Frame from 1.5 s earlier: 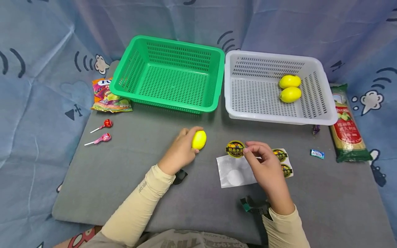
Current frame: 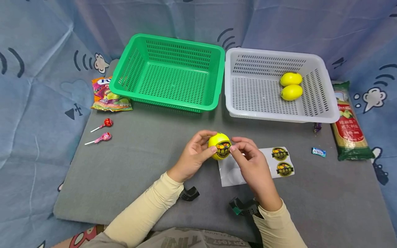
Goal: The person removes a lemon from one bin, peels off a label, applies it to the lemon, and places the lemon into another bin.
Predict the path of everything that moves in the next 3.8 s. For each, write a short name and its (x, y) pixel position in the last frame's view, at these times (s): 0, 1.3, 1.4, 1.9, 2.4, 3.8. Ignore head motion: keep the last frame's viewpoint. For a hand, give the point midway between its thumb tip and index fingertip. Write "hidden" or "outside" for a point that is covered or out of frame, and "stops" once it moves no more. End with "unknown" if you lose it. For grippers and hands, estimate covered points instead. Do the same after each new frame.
yellow lemon: (219, 146) (217, 149) (217, 147) (207, 142) (205, 143) (203, 144)
round black and gold sticker: (223, 149) (219, 145) (220, 146) (206, 139) (203, 141) (203, 143)
left hand: (224, 142) (222, 139) (221, 138) (208, 130) (210, 134) (213, 138)
right hand: (237, 149) (223, 137) (222, 137) (224, 141) (219, 144) (216, 143)

